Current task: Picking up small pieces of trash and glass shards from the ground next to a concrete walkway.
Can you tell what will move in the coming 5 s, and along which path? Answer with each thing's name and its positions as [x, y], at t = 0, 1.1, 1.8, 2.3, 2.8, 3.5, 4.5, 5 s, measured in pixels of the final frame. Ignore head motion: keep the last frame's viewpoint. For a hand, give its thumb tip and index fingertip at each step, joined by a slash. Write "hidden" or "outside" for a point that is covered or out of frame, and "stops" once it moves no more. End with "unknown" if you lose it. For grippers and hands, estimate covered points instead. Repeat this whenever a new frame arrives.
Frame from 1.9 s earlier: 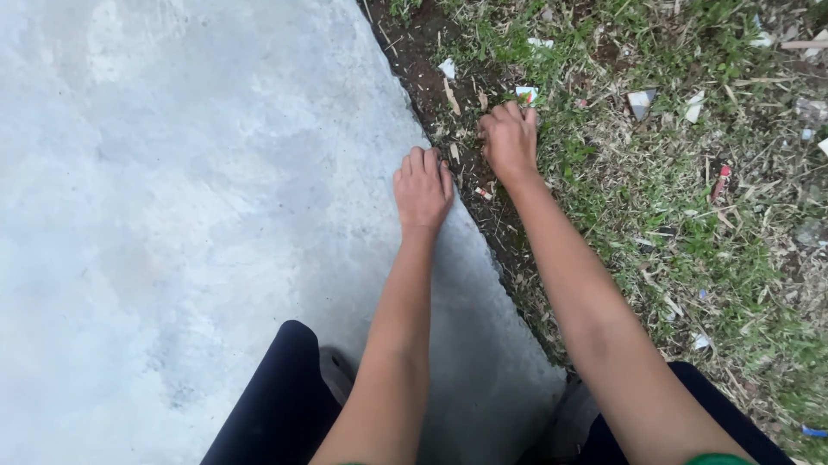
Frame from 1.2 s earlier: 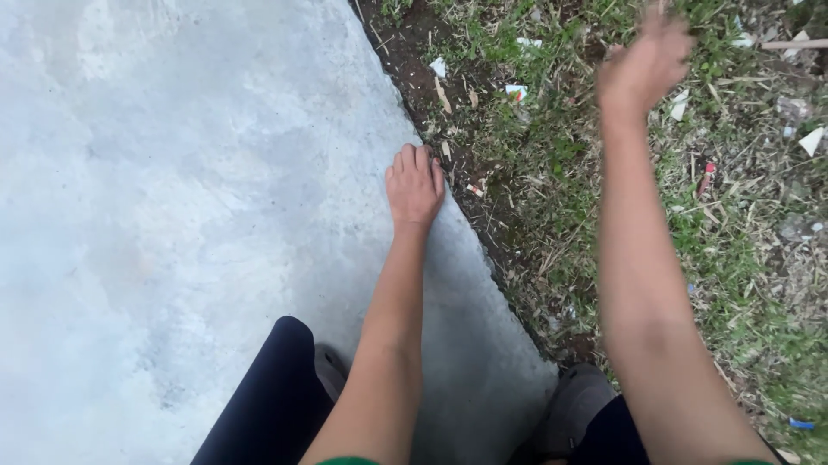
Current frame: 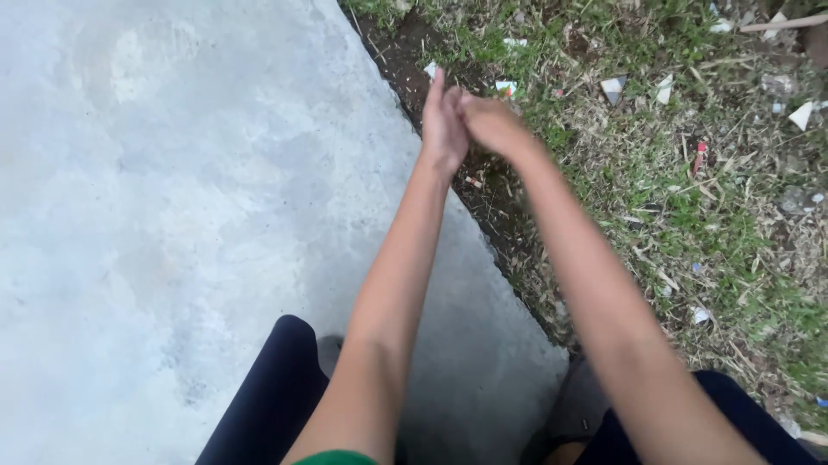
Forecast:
left hand: [440, 74]/[466, 83] [438, 54]/[470, 67] [440, 110]/[429, 136] [417, 151]/[412, 164] stops
right hand: [467, 91]/[465, 90] [504, 46]/[457, 50] [567, 76]/[567, 86] [538, 122]/[533, 110] [492, 137]/[492, 127] [554, 80]/[572, 55] [475, 143]/[470, 142] [503, 107]/[499, 95]

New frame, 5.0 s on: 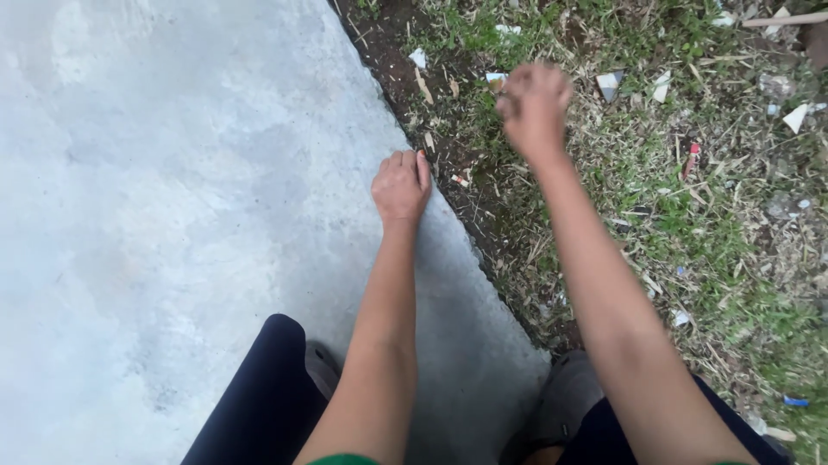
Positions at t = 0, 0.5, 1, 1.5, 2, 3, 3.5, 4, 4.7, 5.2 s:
right hand: [506, 102]/[502, 88] [476, 144]/[472, 141] [519, 80]/[530, 61] [469, 149]/[467, 145] [484, 94]/[496, 62] [452, 117]/[452, 113] [465, 127]/[462, 110] [474, 122]/[468, 120] [462, 128]/[459, 124] [454, 81]/[450, 72]

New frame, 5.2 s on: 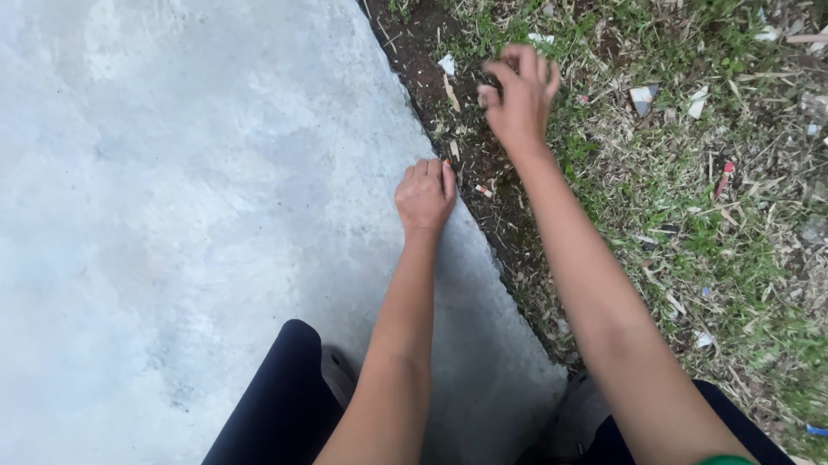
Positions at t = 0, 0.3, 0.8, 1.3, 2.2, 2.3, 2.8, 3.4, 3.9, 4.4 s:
right hand: [485, 92]/[481, 82] [460, 107]/[446, 96] [470, 77]/[466, 76] [440, 119]/[438, 104] [535, 65]/[544, 40] [530, 102]/[530, 98] [522, 151]/[513, 150] [531, 103]/[531, 82] [503, 164]/[507, 151] [530, 130]/[520, 125]

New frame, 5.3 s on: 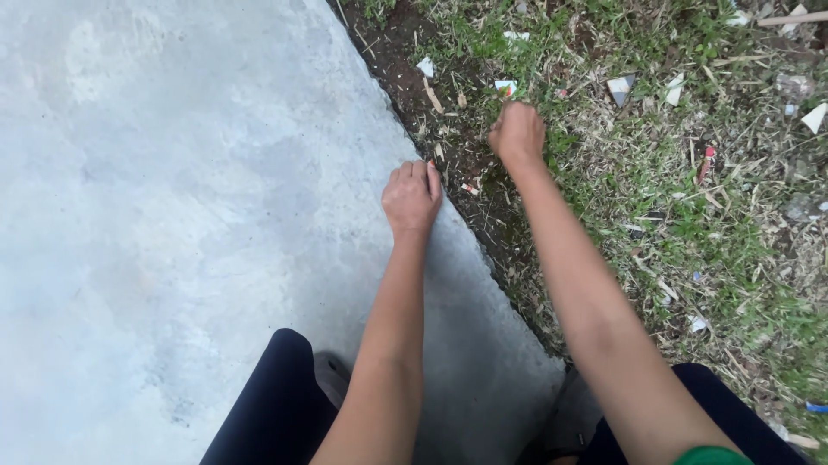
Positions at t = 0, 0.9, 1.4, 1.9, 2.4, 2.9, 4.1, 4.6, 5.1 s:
left hand: [429, 163]/[423, 175] [430, 161]/[424, 172] [436, 165]/[430, 176] [437, 164]/[431, 177] [464, 136]/[456, 149] [499, 67]/[485, 63] [438, 148]/[430, 158] [435, 133]/[427, 143] [434, 133]/[427, 144]
right hand: [510, 130]/[502, 128] [550, 101]/[553, 112] [505, 86]/[501, 64] [510, 131]/[503, 122] [541, 120]/[533, 118] [549, 32]/[551, 4] [551, 46]/[550, 40] [506, 98]/[498, 83] [512, 88]/[506, 95]

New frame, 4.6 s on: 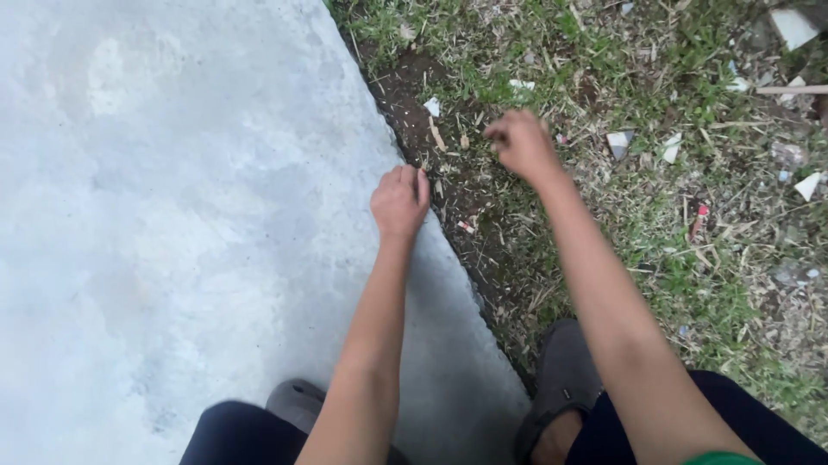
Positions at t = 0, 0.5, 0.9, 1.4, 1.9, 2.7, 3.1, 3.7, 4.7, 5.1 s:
right hand: [493, 144]/[487, 130] [501, 135]/[494, 141] [488, 141]/[480, 127] [474, 139]/[473, 112] [488, 157]/[480, 158] [470, 147]/[463, 145] [457, 163]/[447, 135] [473, 152]/[468, 152] [465, 148]/[461, 149] [547, 69]/[549, 66]

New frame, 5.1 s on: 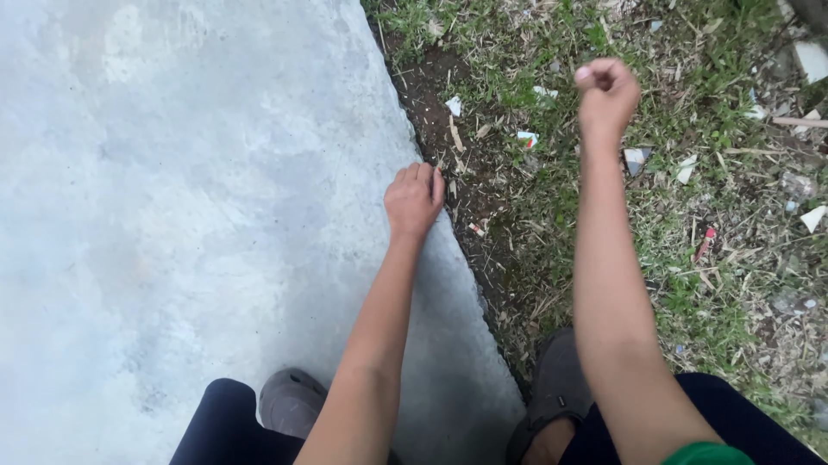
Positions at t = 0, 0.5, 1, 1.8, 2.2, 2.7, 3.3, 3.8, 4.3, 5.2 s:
small white ceramic shard: [454, 106] [454, 106] [454, 106] [454, 106] [446, 108] [442, 110] [447, 99] hidden hidden [435, 106]
left hand: [436, 171]/[428, 180] [437, 167]/[429, 177] [437, 167]/[429, 176] [440, 159]/[432, 169] [437, 158]/[431, 167] [437, 157]/[432, 166] [439, 157]/[433, 167] [438, 157]/[433, 166] [414, 139]/[412, 149] [403, 140]/[399, 151]
right hand: [576, 76]/[578, 73] [510, 172]/[504, 164] [513, 141]/[511, 136] [473, 108]/[470, 89] [452, 92]/[445, 83] [479, 60]/[473, 59] [436, 105]/[443, 86] [448, 95]/[452, 97] [407, 78]/[400, 53] [448, 32]/[449, 28]

